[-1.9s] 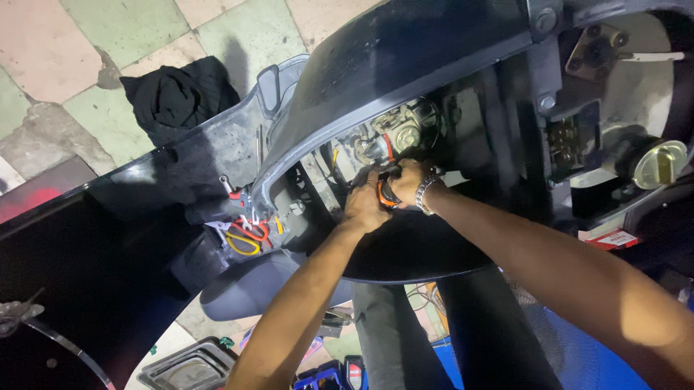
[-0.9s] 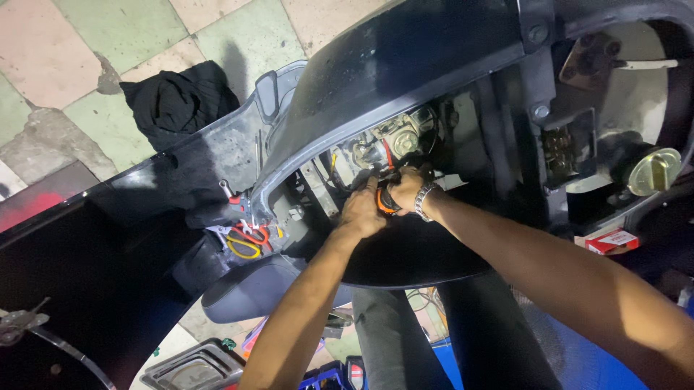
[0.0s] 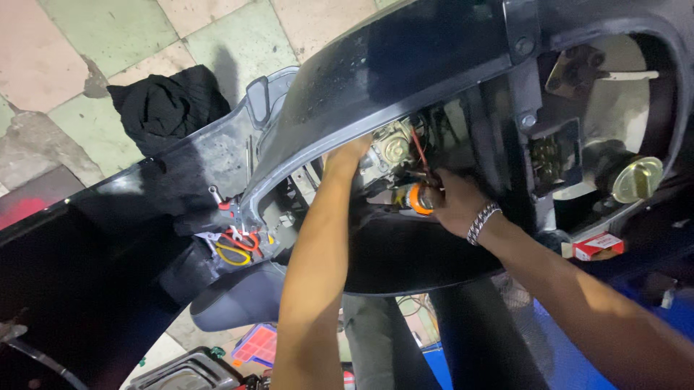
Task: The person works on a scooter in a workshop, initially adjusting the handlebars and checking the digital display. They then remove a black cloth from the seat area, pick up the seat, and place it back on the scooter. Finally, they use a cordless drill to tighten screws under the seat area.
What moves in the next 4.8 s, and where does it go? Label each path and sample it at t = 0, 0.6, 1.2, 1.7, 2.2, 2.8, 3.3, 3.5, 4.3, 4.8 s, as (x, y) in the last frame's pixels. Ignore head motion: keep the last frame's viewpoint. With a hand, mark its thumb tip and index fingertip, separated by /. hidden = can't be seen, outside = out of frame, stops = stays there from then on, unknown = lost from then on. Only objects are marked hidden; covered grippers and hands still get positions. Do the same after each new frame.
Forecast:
black and orange spray can with red nozzle: (413, 198) (411, 190) (405, 189) (409, 192) (407, 190) (408, 193) outside outside outside (343, 331)
left hand: (370, 113)/(363, 110) (355, 88)/(345, 86) (370, 84)/(359, 81) (343, 82)/(330, 80) (374, 82)/(360, 78) (354, 96)/(342, 94) (322, 238)/(337, 210) (348, 337)/(323, 308) (375, 346)/(359, 353) (371, 285)/(366, 300)
right hand: (429, 191)/(434, 184) (418, 186)/(425, 182) (417, 189)/(421, 185) (417, 190)/(420, 182) (414, 191)/(420, 176) (414, 192)/(420, 175) (426, 230)/(427, 200) (443, 349)/(437, 312) (363, 375)/(352, 367) (353, 313)/(355, 316)

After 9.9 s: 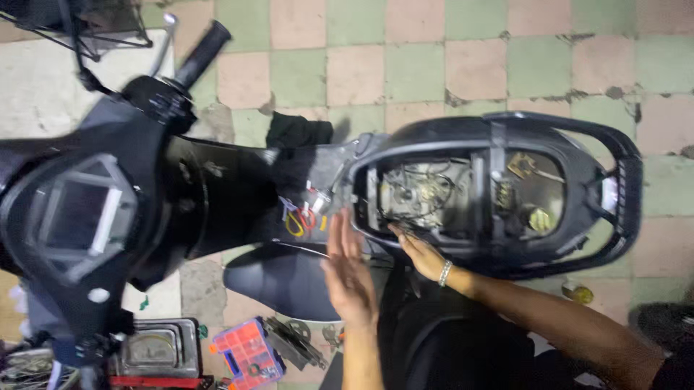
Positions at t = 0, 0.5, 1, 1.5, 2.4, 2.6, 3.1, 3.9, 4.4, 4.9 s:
black scooter seat with white trim: (291, 282) (291, 282) (291, 282) (301, 274) (439, 358) (494, 306) (502, 216) (473, 201) (497, 205) (473, 286)
left hand: (328, 260)/(344, 219) (380, 318)/(376, 323) (382, 315)/(379, 311) (297, 313)/(305, 311) (358, 353)/(372, 333) (380, 333)/(393, 311) (409, 267)/(416, 252) (419, 254)/(418, 246) (428, 272)/(424, 256) (407, 372)/(408, 344)
right hand: (399, 237)/(389, 223) (423, 325)/(414, 326) (375, 290)/(380, 282) (365, 288)/(372, 262) (560, 329)/(534, 253) (652, 269)/(633, 197) (623, 160)/(601, 130) (576, 159)/(561, 141) (638, 157)/(626, 116) (611, 217)/(582, 145)

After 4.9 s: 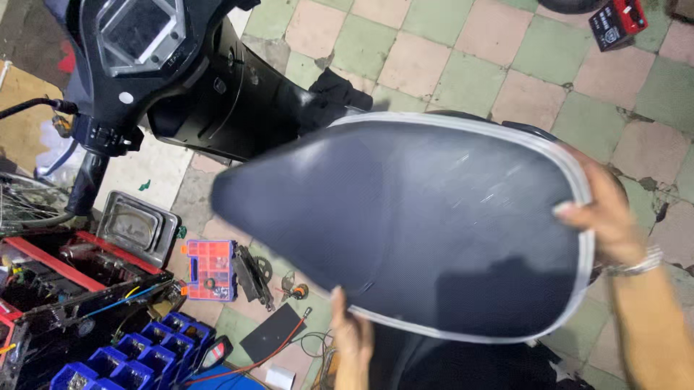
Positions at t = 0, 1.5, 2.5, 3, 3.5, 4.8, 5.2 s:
black scooter seat with white trim: (418, 225) (301, 221) stops
red and black cordless drill: hidden (332, 158) (445, 265) (511, 264) (505, 260) (547, 291) (531, 281)
left hand: (335, 287)/(347, 273) (345, 169)/(342, 141) (451, 234)/(449, 232) (527, 221)/(527, 228) (528, 210)/(528, 221) (582, 229)/(561, 235) (557, 222)/(548, 235)
right hand: (553, 212)/(560, 152) (357, 266)/(362, 259) (470, 267)/(491, 227) (536, 268)/(560, 233) (541, 260)/(549, 247) (553, 274)/(571, 250) (540, 281)/(557, 255)

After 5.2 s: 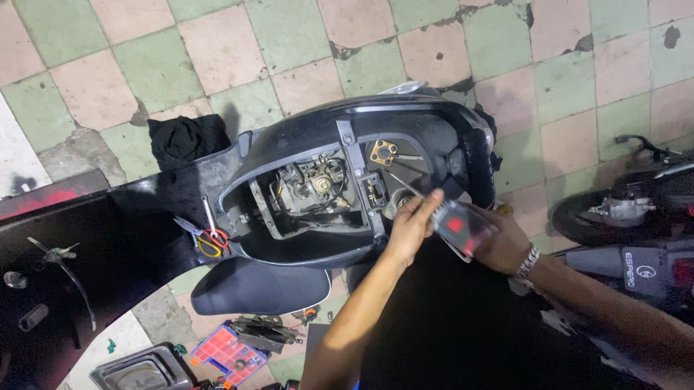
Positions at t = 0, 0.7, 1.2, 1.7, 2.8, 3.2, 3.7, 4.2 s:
red and black cordless drill: (461, 226) (438, 212) (420, 191) (438, 180) (435, 196) (435, 205) (434, 208) (433, 202)
left hand: (439, 196)/(441, 205) (415, 177)/(421, 196) (383, 174)/(398, 175) (434, 152)/(423, 145) (434, 158)/(422, 152) (429, 155)/(420, 151) stops
right hand: (464, 244)/(462, 203) (449, 227)/(447, 194) (444, 182)/(431, 170) (432, 221)/(432, 197) (433, 242)/(438, 208) (440, 258)/(441, 227) (445, 254)/(445, 229) (442, 249)/(441, 218)

